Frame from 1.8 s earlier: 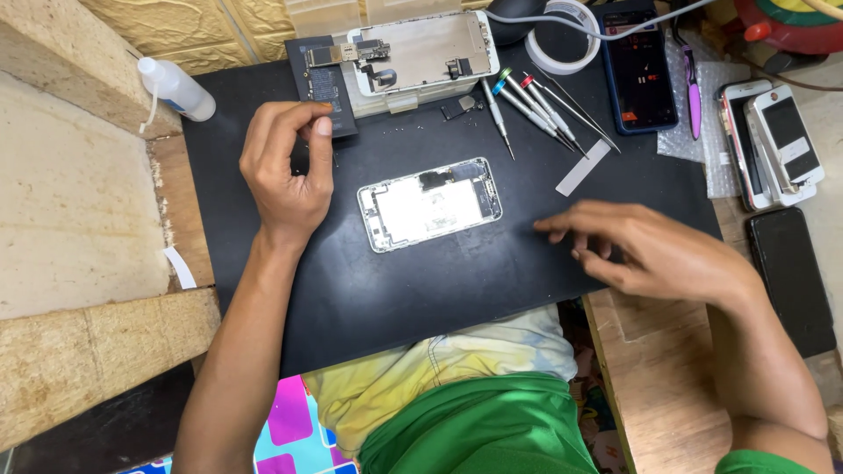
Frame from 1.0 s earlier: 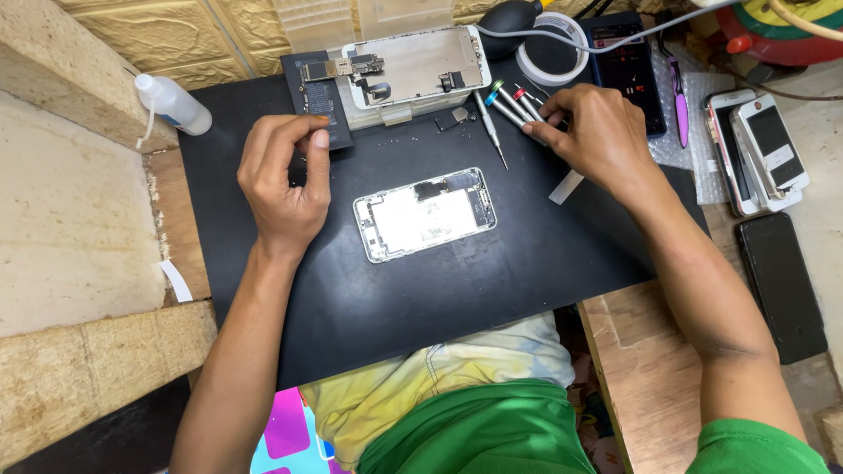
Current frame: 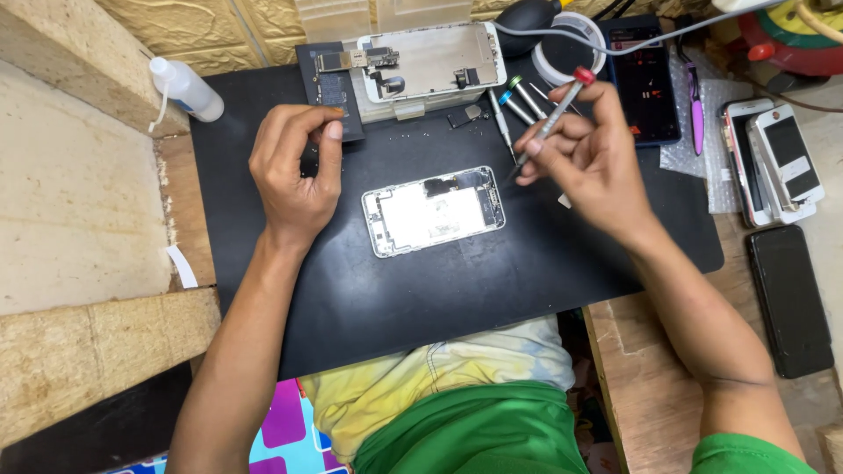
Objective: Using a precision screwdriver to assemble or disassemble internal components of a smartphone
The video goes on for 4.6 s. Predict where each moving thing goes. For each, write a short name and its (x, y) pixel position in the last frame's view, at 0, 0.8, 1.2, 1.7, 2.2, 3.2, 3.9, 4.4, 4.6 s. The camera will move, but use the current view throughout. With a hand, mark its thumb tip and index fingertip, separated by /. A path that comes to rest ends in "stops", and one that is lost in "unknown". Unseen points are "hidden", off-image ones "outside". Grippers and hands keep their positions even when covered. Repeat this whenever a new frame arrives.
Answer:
red-capped precision screwdriver: (549, 122) (532, 200) (532, 201) (529, 200) (521, 208) (521, 205) (528, 205) (547, 147) (499, 135)
right hand: (529, 147)/(557, 106) (514, 215)/(565, 161) (514, 213)/(564, 163) (512, 217)/(555, 176) (514, 221)/(547, 183) (516, 219)/(548, 183) (507, 222)/(558, 178) (518, 168)/(529, 148) (479, 151)/(485, 134)

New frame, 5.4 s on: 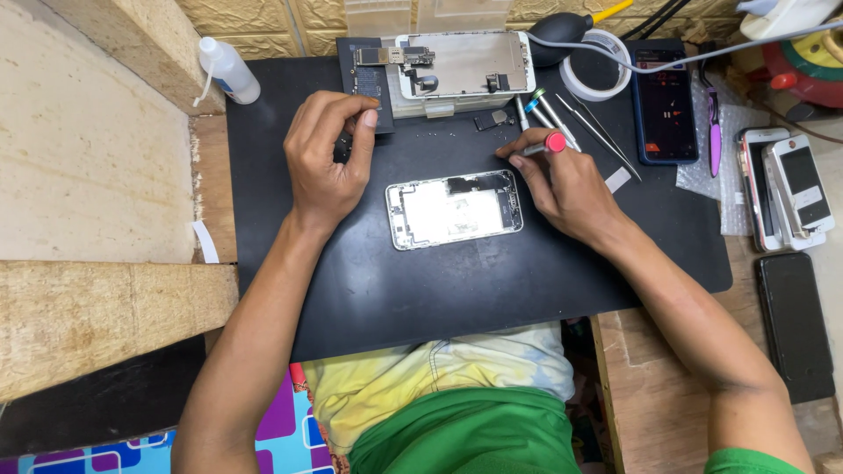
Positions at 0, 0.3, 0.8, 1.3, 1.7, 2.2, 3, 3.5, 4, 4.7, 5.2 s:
red-capped precision screwdriver: (533, 149) (574, 165) (542, 206) (537, 209) (537, 208) (540, 210) (573, 168) (525, 137) (515, 148) (590, 91) (580, 121)
right hand: (512, 159)/(514, 146) (542, 181)/(559, 137) (529, 216)/(569, 184) (525, 220)/(563, 189) (524, 223)/(565, 188) (527, 227)/(568, 192) (542, 188)/(588, 122) (497, 149)/(502, 136) (496, 155)/(500, 150) (576, 125)/(592, 84) (588, 142)/(585, 125)

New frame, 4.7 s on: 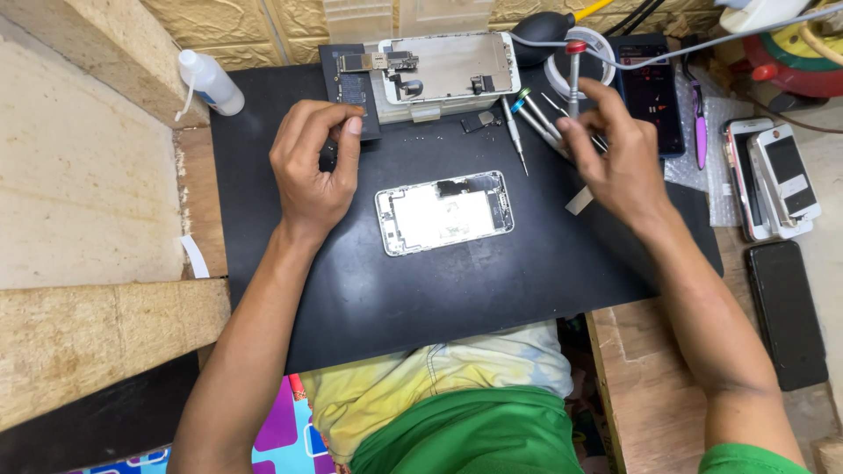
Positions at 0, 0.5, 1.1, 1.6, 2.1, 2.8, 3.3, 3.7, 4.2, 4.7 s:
red-capped precision screwdriver: (574, 90) (566, 119) (559, 124) (563, 125) (534, 134) (521, 156) (516, 163) (520, 161) (521, 162) (536, 149)
right hand: (562, 123)/(577, 83) (576, 139)/(572, 123) (572, 144)/(577, 133) (576, 148)/(575, 138) (525, 167)/(567, 113) (507, 177)/(544, 131) (507, 181)/(540, 139) (510, 179)/(546, 135) (500, 185)/(548, 136) (515, 171)/(568, 123)

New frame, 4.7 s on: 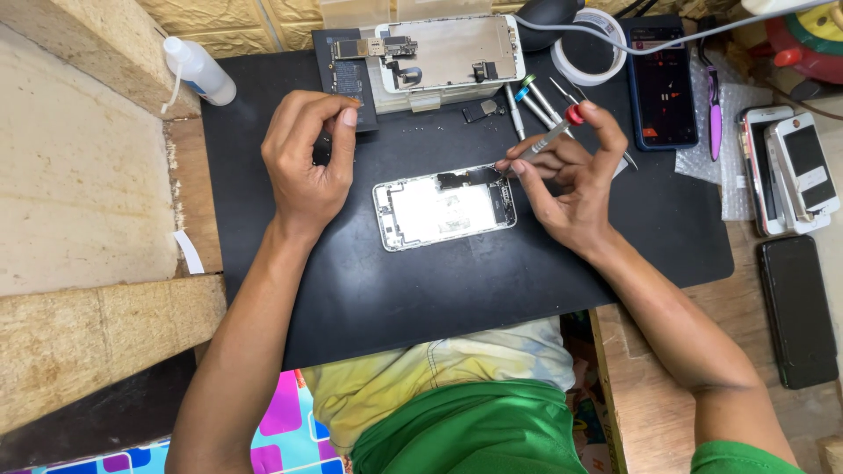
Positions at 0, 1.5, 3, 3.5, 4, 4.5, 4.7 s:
red-capped precision screwdriver: (541, 142) (523, 119) (566, 117) (566, 117) (565, 112) (556, 148) (550, 171)
right hand: (518, 164)/(576, 114) (498, 135)/(499, 114) (514, 199)/(507, 190) (583, 139)/(586, 124) (570, 132)/(575, 124) (546, 166)/(594, 96) (537, 189)/(592, 120)

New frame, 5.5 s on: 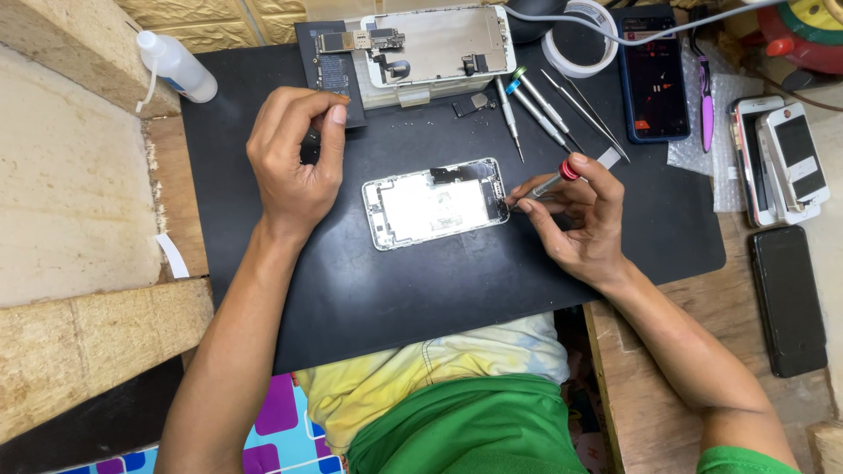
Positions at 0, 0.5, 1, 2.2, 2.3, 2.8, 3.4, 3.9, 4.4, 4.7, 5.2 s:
red-capped precision screwdriver: (543, 187) (536, 195) (539, 192) (572, 137) (572, 126) (518, 141) (565, 141) (542, 180) (536, 185) (532, 185) (538, 180)
right hand: (525, 204)/(577, 147) (514, 215)/(571, 159) (539, 204)/(578, 156) (549, 162)/(566, 118) (541, 143)/(552, 118) (497, 143)/(498, 137) (532, 151)/(546, 115) (527, 193)/(581, 138) (526, 197)/(566, 158) (522, 198)/(562, 156) (524, 195)/(568, 150)

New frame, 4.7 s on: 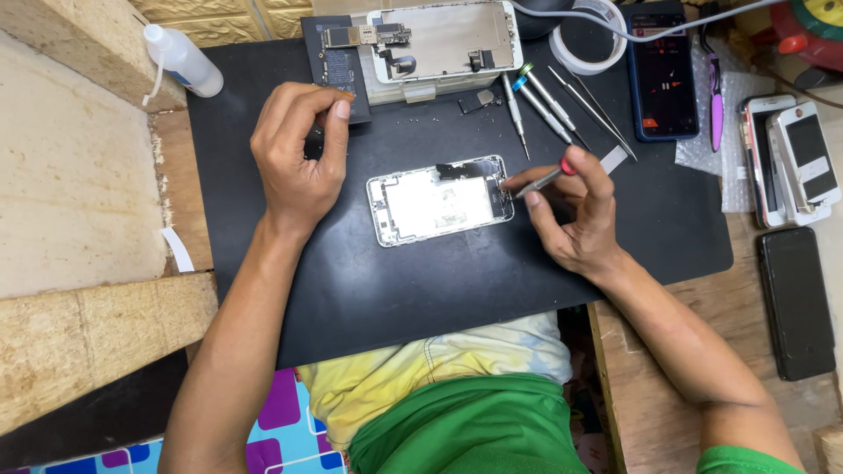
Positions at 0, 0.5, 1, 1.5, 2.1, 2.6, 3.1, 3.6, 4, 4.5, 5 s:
red-capped precision screwdriver: (540, 182) (545, 177) (547, 177) (550, 173) (550, 171) (547, 177) (547, 174) (563, 168) (587, 143) (529, 120) (547, 110)
right hand: (529, 196)/(571, 153) (531, 193)/(577, 147) (521, 193)/(578, 149) (528, 191)/(595, 125) (532, 191)/(596, 128) (534, 193)/(589, 138) (533, 195)/(592, 137) (537, 190)/(619, 127) (556, 160)/(570, 133) (508, 128)/(512, 117) (527, 121)/(536, 106)

